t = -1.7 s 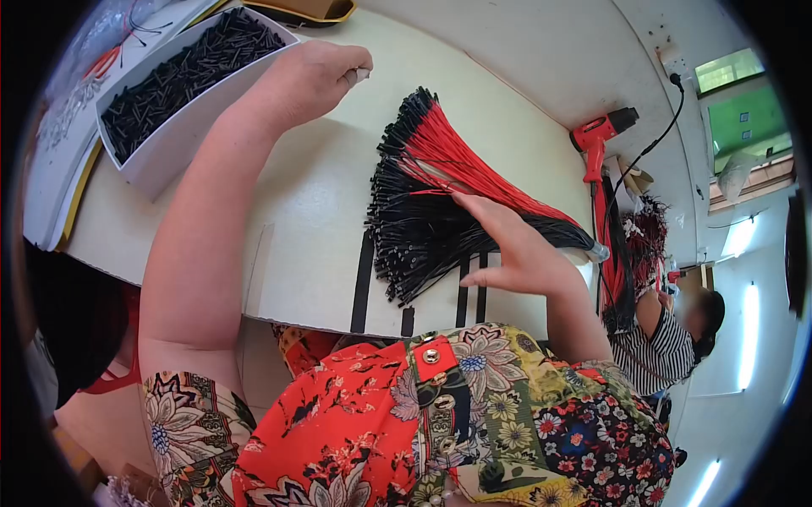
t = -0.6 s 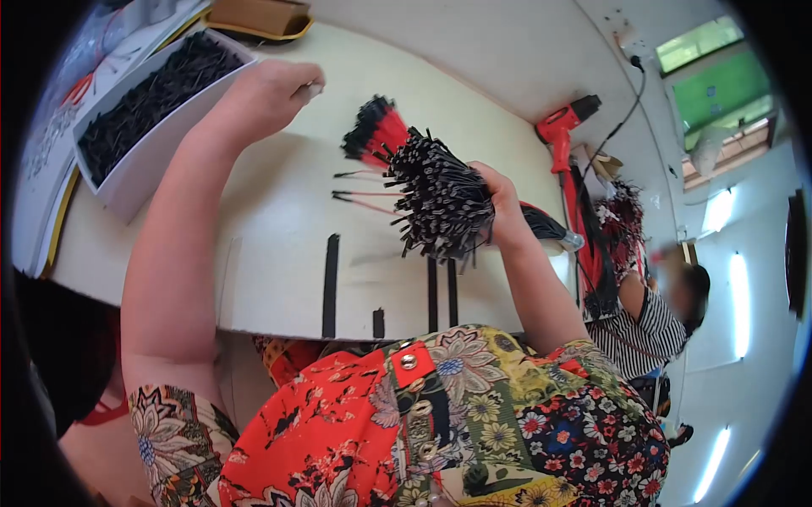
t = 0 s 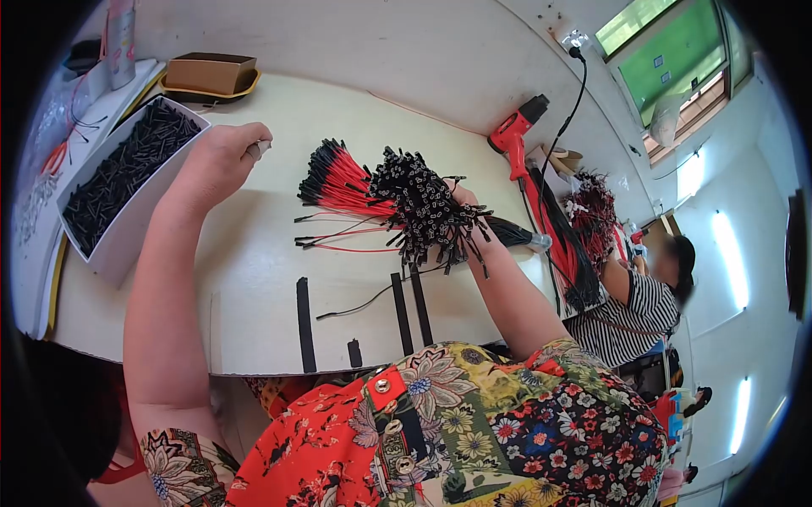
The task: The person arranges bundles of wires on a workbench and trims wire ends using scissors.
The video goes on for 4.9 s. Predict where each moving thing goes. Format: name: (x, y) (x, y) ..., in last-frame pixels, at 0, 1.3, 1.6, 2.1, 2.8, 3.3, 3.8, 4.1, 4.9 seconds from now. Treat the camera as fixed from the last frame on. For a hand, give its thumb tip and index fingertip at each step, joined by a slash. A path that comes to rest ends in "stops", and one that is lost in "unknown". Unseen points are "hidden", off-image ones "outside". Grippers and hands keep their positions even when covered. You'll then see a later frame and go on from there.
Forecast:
red and black wire bundle: (425, 205) (406, 220) (416, 219) (417, 221) (376, 219) (375, 223) (374, 227) (367, 234) (377, 217)
left hand: (257, 144)/(262, 138) (356, 205)/(376, 191) (355, 206)/(372, 195) (310, 215)/(311, 210) (252, 198)/(253, 198) (256, 205)/(259, 200) (261, 224)/(256, 191) (256, 208)/(256, 190) (68, 157)/(59, 163)
right hand: (423, 202)/(417, 195) (393, 223)/(390, 205) (393, 222)/(393, 208) (368, 263)/(350, 211) (289, 229)/(287, 223) (275, 228)/(271, 219) (283, 220)/(282, 214) (283, 228)/(280, 218) (293, 258)/(288, 251)

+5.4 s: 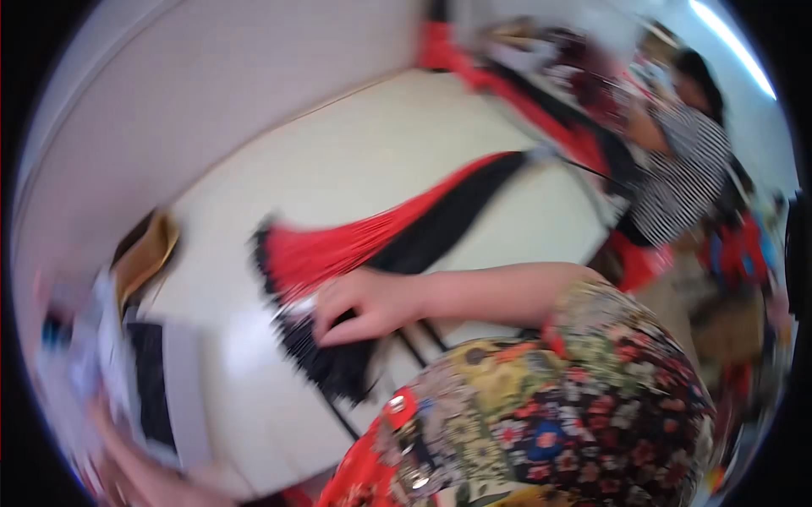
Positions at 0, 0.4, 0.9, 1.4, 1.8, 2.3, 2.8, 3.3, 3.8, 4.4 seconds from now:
red and black wire bundle: (387, 247) (334, 288) (359, 290) (387, 267) (367, 255) (376, 252) (379, 251) (375, 246) (365, 269) (360, 269)
orange-handled scissors: hidden (91, 396) (97, 418) (132, 432) (258, 298) (288, 291) (292, 286) (277, 277) (317, 245) (346, 286)
left hand: (102, 358)/(99, 363) (82, 404)/(79, 406) unknown
right hand: (332, 342)/(329, 338) (334, 338)/(332, 337) (337, 345)/(331, 342) (334, 338)/(327, 331) (315, 324)/(308, 319) (307, 314)/(299, 309) (307, 315)/(300, 307) (277, 289)/(264, 246) (304, 249)/(290, 237) (343, 307)/(330, 278)

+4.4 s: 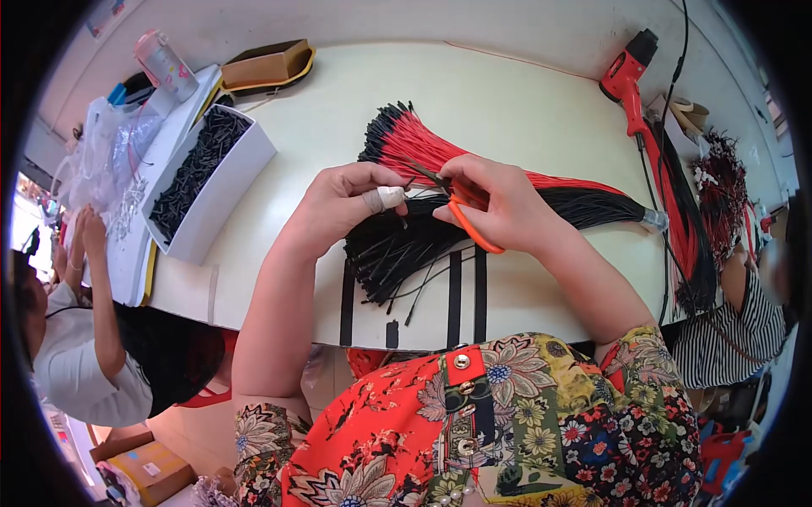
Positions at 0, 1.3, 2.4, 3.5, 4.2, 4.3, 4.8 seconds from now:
red and black wire bundle: (480, 196) (506, 208) stops
orange-handled scissors: (457, 200) (483, 252) (485, 247) (494, 249) (504, 238) (504, 240) (493, 251)
left hand: (400, 195)/(402, 188) (428, 234)/(428, 221) (429, 237)/(426, 223) stops
right hand: (441, 216)/(448, 183) (471, 265)/(478, 225) (479, 252)/(484, 228) (483, 263)/(488, 231) (487, 246)/(491, 216) (489, 249)/(491, 218) (483, 264)/(485, 234)

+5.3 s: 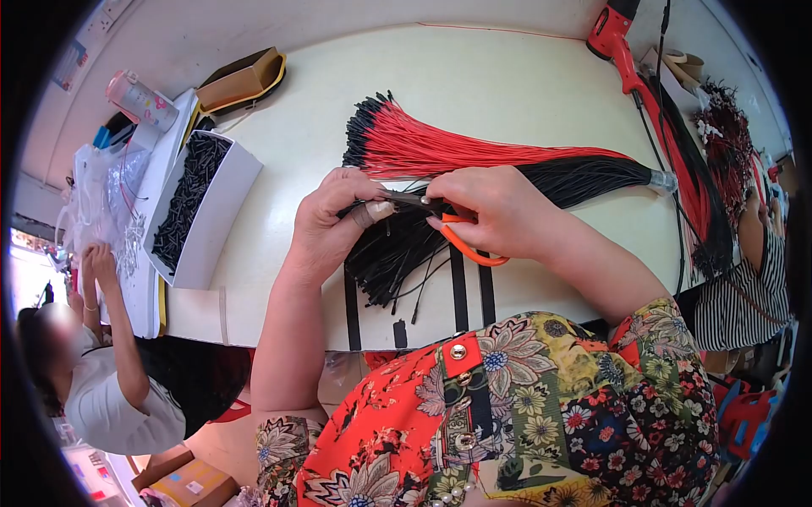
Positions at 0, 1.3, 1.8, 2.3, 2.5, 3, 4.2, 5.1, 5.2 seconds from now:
red and black wire bundle: (478, 171) (477, 173) (475, 175) (457, 181) (457, 181) (457, 181) (470, 166) (476, 165) (477, 167)
orange-handled scissors: (447, 215) (439, 219) (438, 214) (480, 150) (495, 129) (488, 88) (505, 78) stops
left hand: (387, 212)/(383, 199) (386, 211)/(372, 200) (387, 215)/(376, 200) (273, 166)/(260, 141) (262, 147)/(261, 130) (252, 139)/(258, 127) (255, 124)/(265, 115) (266, 108)/(276, 98) (267, 111)/(276, 100)
right hand: (439, 224)/(438, 197) (434, 225)/(429, 201) (435, 217)/(438, 199) (465, 156)/(468, 133) (480, 136)/(481, 113) (477, 95)/(466, 82) (431, 182)/(415, 160) stops

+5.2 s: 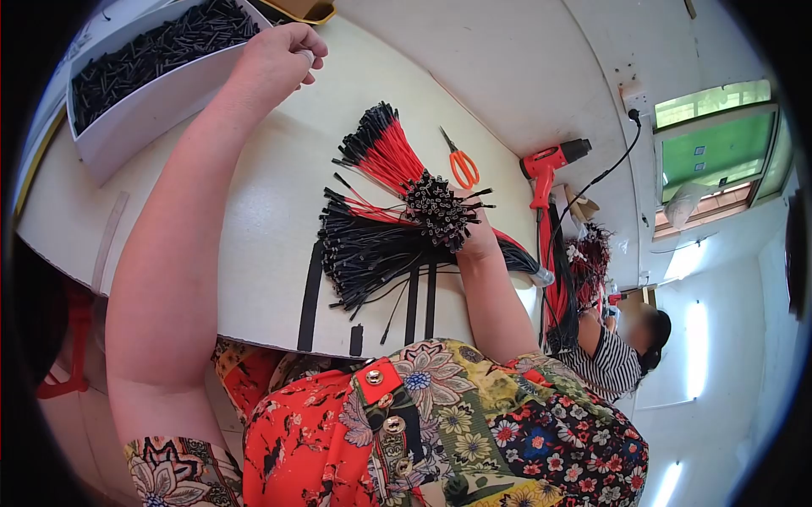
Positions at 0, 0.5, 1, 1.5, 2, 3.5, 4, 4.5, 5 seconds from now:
red and black wire bundle: (421, 221) (420, 222) (414, 222) (404, 221) (407, 214) (429, 218) stops
left hand: (307, 57)/(320, 55) (308, 58)/(322, 58) (307, 58)/(323, 57) (354, 82)/(366, 80) (388, 202)/(386, 189) (370, 188)/(365, 177) (372, 184)/(366, 174) (372, 178)/(367, 168) (379, 166)/(369, 164)
right hand: (423, 217)/(412, 199) (427, 226)/(415, 200) (428, 234)/(414, 206) (415, 234)/(411, 205) (411, 229)/(412, 199) (392, 233)/(401, 189) (398, 219)/(395, 203) (407, 212)/(404, 200) (400, 206)/(397, 197)

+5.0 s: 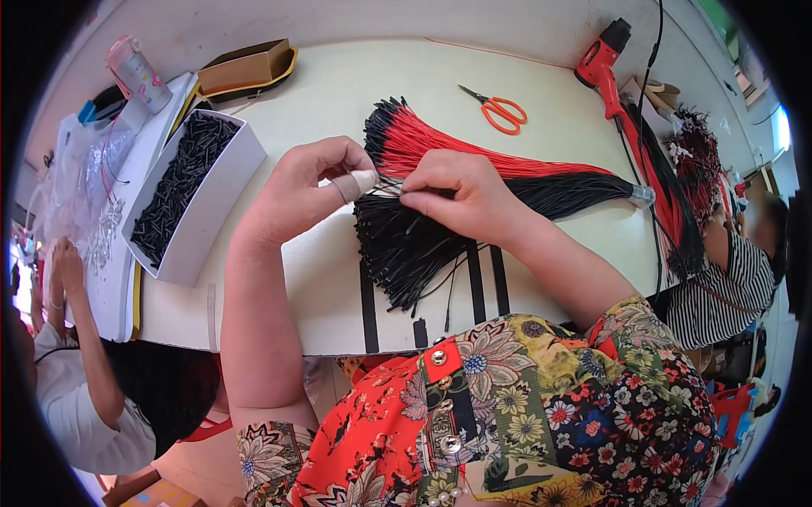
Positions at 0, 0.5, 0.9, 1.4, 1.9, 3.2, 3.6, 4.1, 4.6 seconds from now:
orange-handled scissors: (496, 110) (496, 110) (460, 108) (455, 110) (457, 112) (458, 171) (458, 170) (456, 175) (464, 171)
left hand: (368, 178)/(364, 179) (388, 168)/(390, 152) (377, 135)/(376, 133) (394, 156)/(403, 145) (391, 152)/(397, 144) (393, 154)/(394, 141) stops
right hand: (412, 199)/(409, 191) (403, 173)/(395, 172) (456, 120)/(450, 110) (475, 112)/(473, 104) (465, 115)/(458, 99) (438, 185)/(440, 146) (444, 182)/(444, 146) (446, 183)/(441, 149) (456, 177)/(449, 146)

